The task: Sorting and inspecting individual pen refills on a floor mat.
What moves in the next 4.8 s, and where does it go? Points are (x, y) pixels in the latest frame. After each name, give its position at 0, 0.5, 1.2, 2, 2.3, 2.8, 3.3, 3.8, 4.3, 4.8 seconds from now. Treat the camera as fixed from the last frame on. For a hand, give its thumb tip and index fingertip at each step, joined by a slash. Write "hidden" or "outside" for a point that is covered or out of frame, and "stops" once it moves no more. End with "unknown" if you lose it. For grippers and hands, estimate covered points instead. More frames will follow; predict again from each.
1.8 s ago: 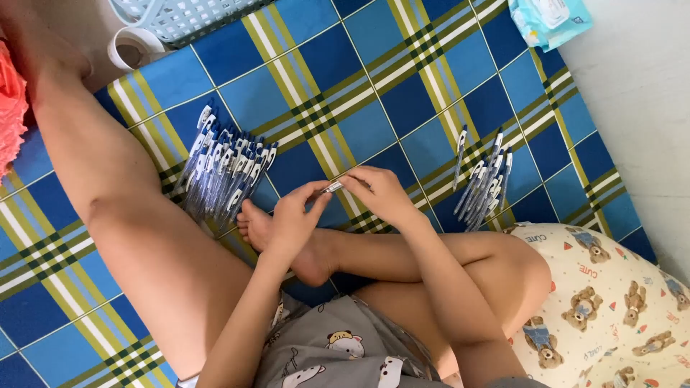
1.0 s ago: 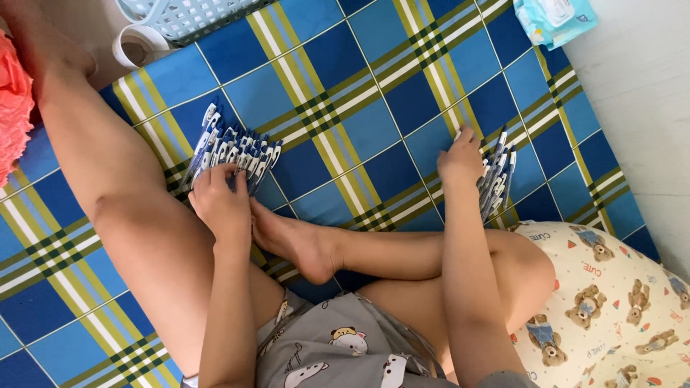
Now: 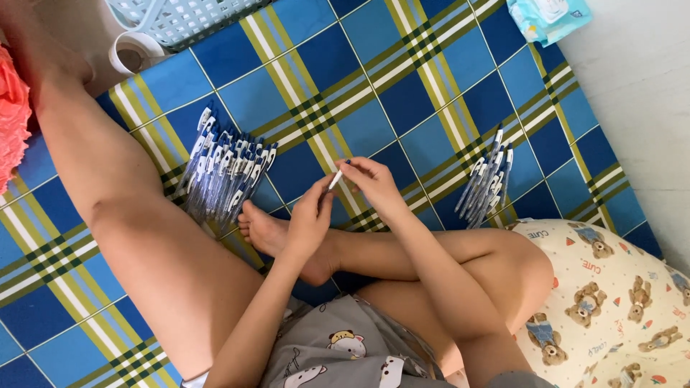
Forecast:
clear pen with white clip and blue top: (330, 186) (325, 190) (317, 175) (309, 196) (317, 190) (323, 192) (342, 199) (330, 197) (323, 203) (272, 179)
left hand: (330, 193)/(335, 172) (329, 193)/(330, 184) (316, 166)/(320, 171) (303, 190)/(310, 172) (316, 192)/(323, 177) (320, 193)/(327, 179) (338, 202)/(346, 187) (326, 200)/(333, 187) (319, 205)/(327, 195) (276, 193)/(274, 182)
right hand: (341, 163)/(336, 163) (375, 146)/(364, 147) (347, 170)/(337, 172) (374, 144)/(364, 151) (374, 143)/(362, 154) (364, 158)/(346, 149) (366, 158)/(352, 163) (357, 171)/(339, 166) (355, 189)/(346, 196) (367, 194)/(368, 189)

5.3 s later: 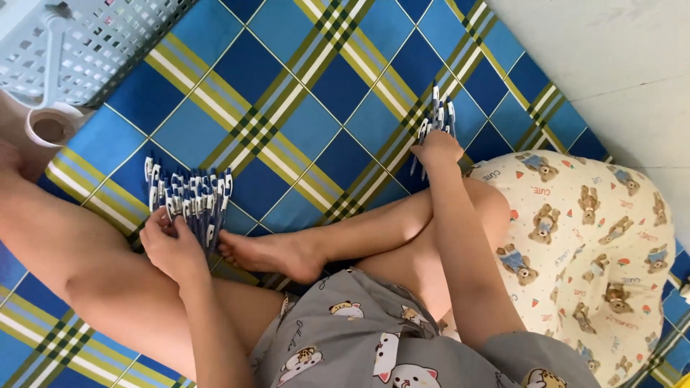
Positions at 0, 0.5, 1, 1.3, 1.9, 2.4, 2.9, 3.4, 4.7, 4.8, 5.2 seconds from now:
clear pen with white clip and blue top: (420, 145) (327, 179) (320, 203) (317, 204) (308, 203) (296, 199) (274, 184) (274, 210) (290, 205) (286, 207) (304, 212)
left hand: (176, 219)/(161, 211) (321, 187)/(314, 177) (330, 208)/(320, 195) (323, 207)/(321, 200) (317, 204)/(318, 195) (305, 203)/(306, 192) (280, 179)/(286, 178) (269, 192)/(278, 183) (295, 205)/(294, 194) (296, 204)/(294, 194) (315, 214)/(312, 202)
right hand: (412, 148)/(428, 159) (328, 193)/(332, 189) (320, 183)/(321, 186) (338, 164)/(332, 170) (356, 154)/(354, 161) (336, 165)/(327, 170) (324, 175)/(315, 178) (336, 160)/(330, 173) (304, 195)/(308, 171) (330, 175)/(311, 170) (323, 178)/(310, 182)

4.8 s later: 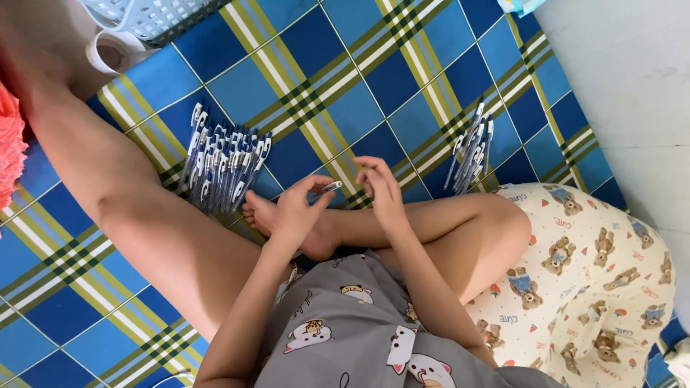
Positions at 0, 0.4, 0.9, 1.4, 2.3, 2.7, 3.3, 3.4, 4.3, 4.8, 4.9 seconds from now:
clear pen with white clip and blue top: (322, 191) (340, 199) (343, 198) (338, 207) (201, 155) hidden hidden hidden hidden hidden hidden
clear pen with white clip and blue top: (453, 161) (453, 161) (453, 161) (453, 161) (442, 157) (356, 179) (343, 209) (344, 209) (339, 203) (324, 180) (326, 177)
left hand: (333, 190)/(332, 181) (347, 203)/(346, 192) (352, 203)/(350, 190) (343, 213)/(346, 203) (201, 156)/(195, 145) (336, 186)/(331, 176) (349, 206)/(341, 198) (350, 208)/(344, 200) (336, 200)/(344, 197) (331, 178)/(331, 177) (331, 170)/(330, 175)
right hand: (373, 169)/(355, 160) (371, 169)/(356, 170) (365, 181)/(351, 179) (353, 195)/(361, 227) (440, 162)/(445, 159) (350, 189)/(361, 182) (344, 182)/(343, 182) (340, 184)/(341, 183) (367, 160)/(354, 162) (358, 168)/(343, 178) (357, 166)/(340, 177)

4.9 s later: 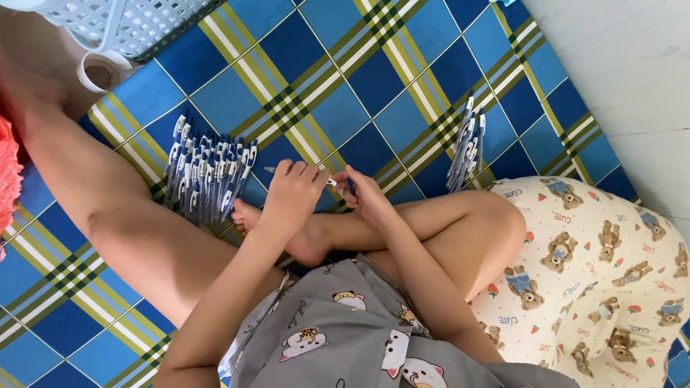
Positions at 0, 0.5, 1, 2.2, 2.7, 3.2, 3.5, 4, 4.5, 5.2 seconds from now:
clear pen with white clip and blue top: (307, 178) (281, 168) (301, 192) (306, 198) (317, 202) (312, 207) (296, 193) (181, 162) hidden hidden
clear pen with white clip and blue top: hidden hidden hidden hidden hidden hidden hidden (468, 122) (375, 146) (326, 191)
left hand: (320, 171)/(320, 176) (293, 169)/(294, 156) (299, 176)/(310, 167) (322, 200)/(323, 185) (335, 205)/(335, 190) (330, 210)/(333, 198) (309, 198)/(311, 186) (191, 157)/(180, 152) (205, 162)/(190, 153) (336, 195)/(335, 185)
right hand: (348, 166)/(333, 178) (357, 164)/(352, 163) (365, 157)/(355, 171) (356, 167)/(342, 165) (343, 176)/(326, 174) (341, 188)/(353, 218) (352, 175)/(357, 203) (458, 130)/(467, 131) (374, 166)/(374, 161) (337, 183)/(338, 174)

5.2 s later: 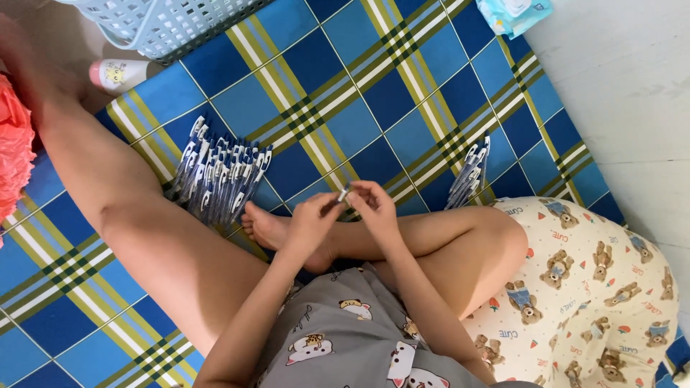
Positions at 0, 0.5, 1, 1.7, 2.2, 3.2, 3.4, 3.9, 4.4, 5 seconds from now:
clear pen with white clip and blue top: (336, 200) (339, 210) (316, 192) (313, 182) (306, 182) (313, 203) (319, 208) (323, 212) (326, 212) (335, 216)
left hand: (346, 205)/(345, 195) (345, 214)/(347, 205) (329, 194)/(333, 197) (331, 180)/(324, 182) (321, 181)/(319, 184) (327, 207)/(332, 193) (330, 210)/(336, 197) (334, 213)/(335, 196) (335, 215)/(338, 199) (348, 219)/(351, 204)
right hand: (348, 193)/(349, 184) (370, 177)/(366, 179) (361, 188)/(348, 195) (356, 196)/(343, 194) (354, 201)/(348, 195) (394, 173)/(379, 185) (401, 168)/(382, 182) (402, 180)/(383, 193) (371, 193)/(366, 177) (373, 191)/(363, 191)

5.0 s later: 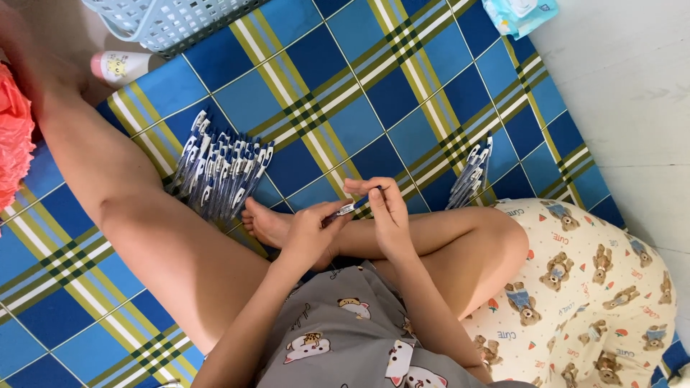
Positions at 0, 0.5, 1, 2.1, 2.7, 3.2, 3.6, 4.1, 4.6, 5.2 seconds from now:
clear pen with white clip and blue top: hidden hidden hidden (392, 176) (344, 205) (332, 200) (338, 204) (331, 205) (320, 185) (308, 188)
left hand: (349, 217)/(352, 201) (338, 215)/(342, 199) (330, 215)/(337, 198) (317, 188)/(314, 168) (345, 209)/(352, 196) (335, 202)/(346, 189) (344, 208)/(353, 194) (342, 205)/(349, 191) (341, 189)/(344, 191) (319, 190)/(328, 183)
right hand: (375, 189)/(365, 189) (365, 201)/(356, 210) (367, 193)/(365, 217) (401, 161)/(406, 146) (379, 181)/(365, 179) (395, 178)/(385, 174) (390, 182)/(387, 178) (406, 178)/(392, 175) (360, 195)/(352, 196) (384, 187)/(376, 184)

